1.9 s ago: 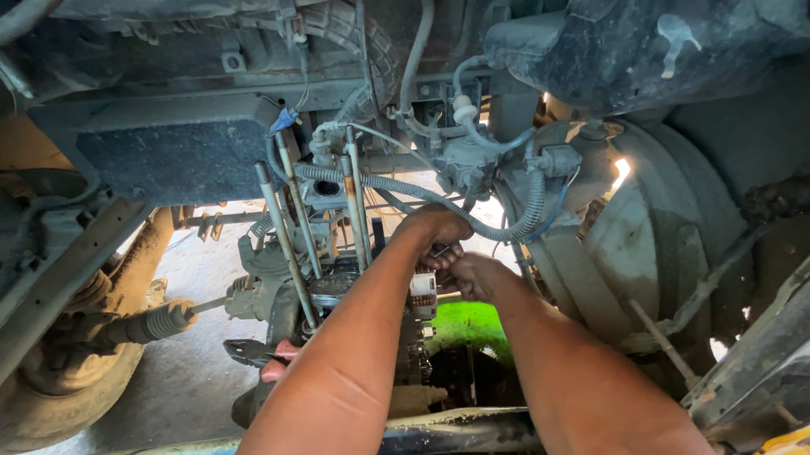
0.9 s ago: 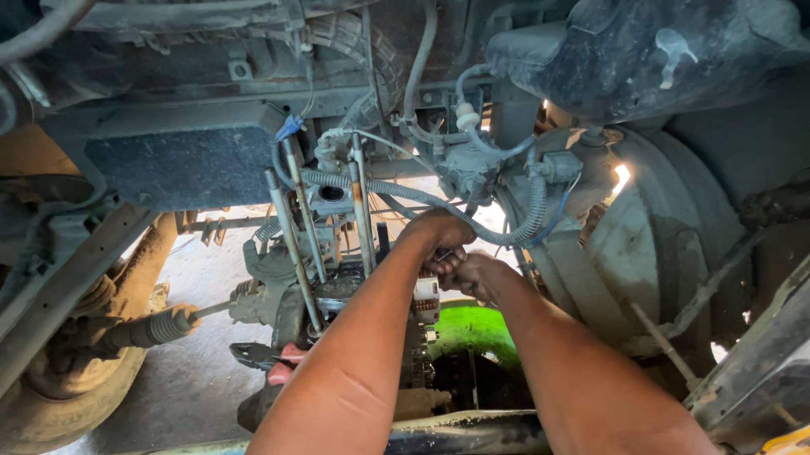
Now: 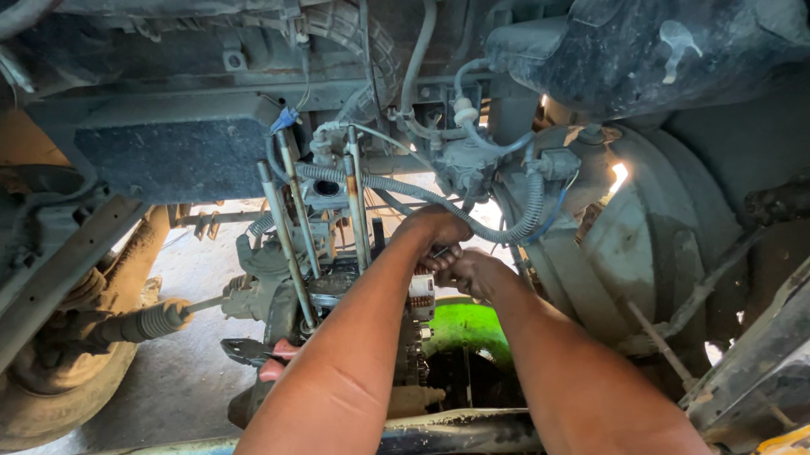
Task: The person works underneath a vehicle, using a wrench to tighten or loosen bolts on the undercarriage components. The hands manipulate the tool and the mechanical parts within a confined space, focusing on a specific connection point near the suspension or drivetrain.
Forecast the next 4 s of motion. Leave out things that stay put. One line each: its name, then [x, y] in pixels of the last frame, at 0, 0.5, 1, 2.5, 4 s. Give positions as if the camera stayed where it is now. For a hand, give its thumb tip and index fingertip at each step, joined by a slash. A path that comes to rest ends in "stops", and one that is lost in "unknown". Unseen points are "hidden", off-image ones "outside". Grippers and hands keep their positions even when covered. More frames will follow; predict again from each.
right hand: [449, 266]/[454, 265] [439, 285]/[449, 268] [445, 274]/[443, 275] [442, 270]/[443, 270] [440, 280]/[442, 292]

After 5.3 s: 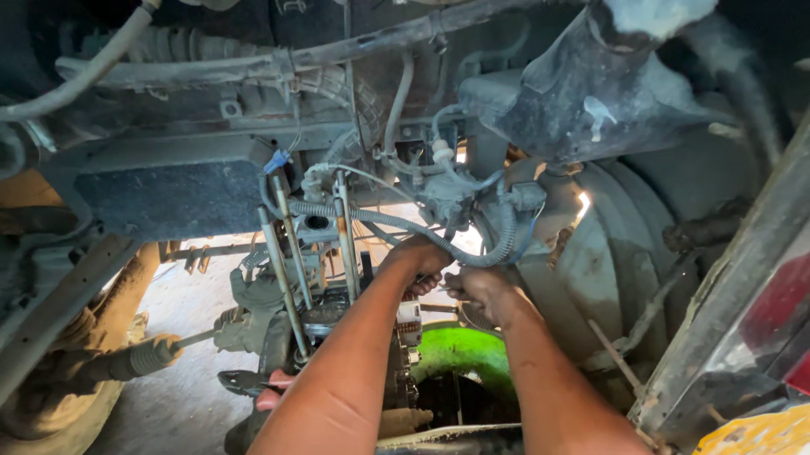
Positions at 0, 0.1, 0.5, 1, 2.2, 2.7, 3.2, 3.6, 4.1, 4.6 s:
small metal wrench: [445, 283] [443, 279] [449, 288] [423, 295] hidden hidden [432, 328] hidden hidden hidden
left hand: [455, 257]/[443, 274] [454, 261]/[445, 276] [456, 255]/[449, 272] [442, 256]/[437, 260] [448, 257]/[439, 249] [445, 261]/[438, 253] [447, 253]/[440, 256] [448, 241]/[434, 232] [441, 234]/[424, 224] [444, 233]/[426, 227]
right hand: [453, 276]/[449, 281] [452, 277]/[446, 285] [443, 271]/[444, 276] [427, 292]/[419, 300] [422, 284]/[421, 290] [425, 285]/[420, 294] [418, 303]/[416, 318] [425, 303]/[411, 286] [429, 281]/[426, 260] [413, 288]/[427, 276]

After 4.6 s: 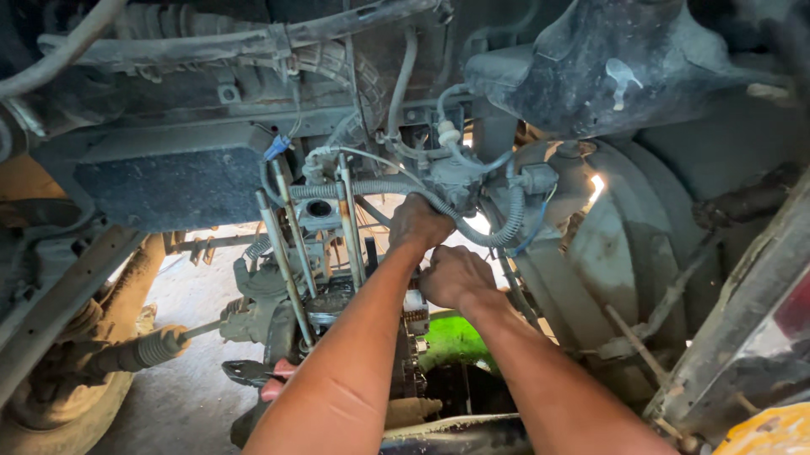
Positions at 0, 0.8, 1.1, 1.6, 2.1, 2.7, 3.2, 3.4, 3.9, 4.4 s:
small metal wrench: hidden [440, 288] [438, 282] [435, 273] [432, 264] [439, 254] [440, 251] [436, 255] [440, 250] [433, 283]
right hand: [421, 277]/[435, 265] [434, 311]/[434, 310] [430, 272]/[439, 255] [448, 320]/[450, 321] [431, 273]/[422, 285] [428, 270]/[422, 272] [431, 273]/[429, 270] [427, 273]/[422, 276] [428, 270]/[423, 267] [433, 267]/[430, 271]

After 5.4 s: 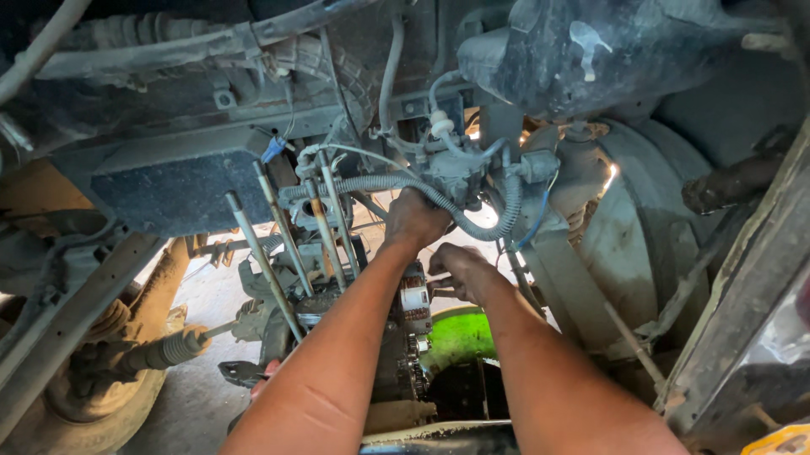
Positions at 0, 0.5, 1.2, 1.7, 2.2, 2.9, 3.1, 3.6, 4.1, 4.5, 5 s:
small metal wrench: [437, 281] [445, 245] [441, 246] [436, 279] [437, 248] [435, 251] [437, 276] [434, 252] [437, 250] [443, 245] [434, 261]

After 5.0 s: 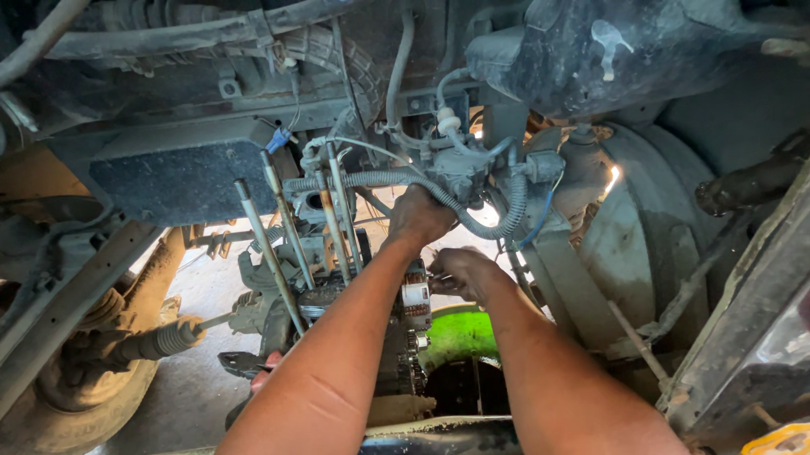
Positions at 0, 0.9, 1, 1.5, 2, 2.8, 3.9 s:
small metal wrench: [435, 257] [438, 253] [442, 250] [444, 252] [461, 235] [449, 248] [442, 296]
left hand: [458, 207]/[443, 204] [460, 213]/[441, 205] [461, 212]/[439, 205] [459, 212]/[437, 205] [457, 226]/[436, 215] [451, 240]/[438, 219] [453, 223]/[435, 215]
right hand: [430, 266]/[427, 269] [435, 269]/[433, 279] [441, 277]/[431, 274] [439, 271]/[439, 279] [453, 243]/[463, 250] [447, 246]/[458, 261] [435, 285]/[437, 293]

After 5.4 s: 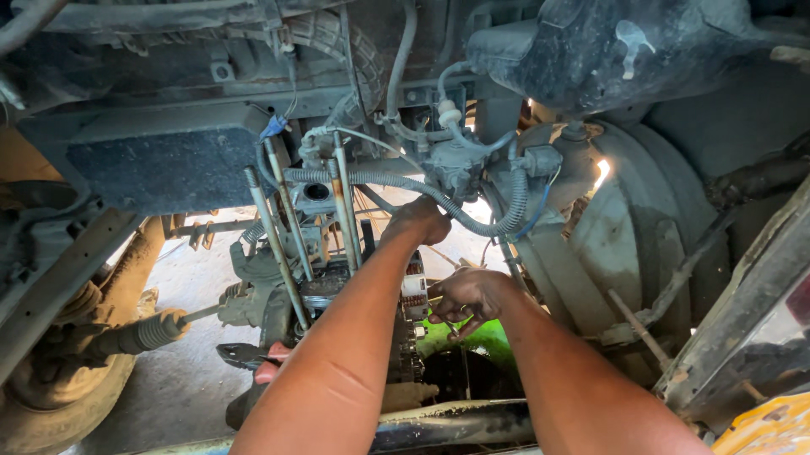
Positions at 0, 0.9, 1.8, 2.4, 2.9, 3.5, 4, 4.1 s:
right hand: [440, 319]/[422, 300] [428, 321]/[429, 332] [440, 279]/[449, 276] [440, 262]/[441, 260] [430, 260]/[428, 269] [422, 251]/[418, 252] [419, 245]/[414, 259] [423, 244]/[416, 258]

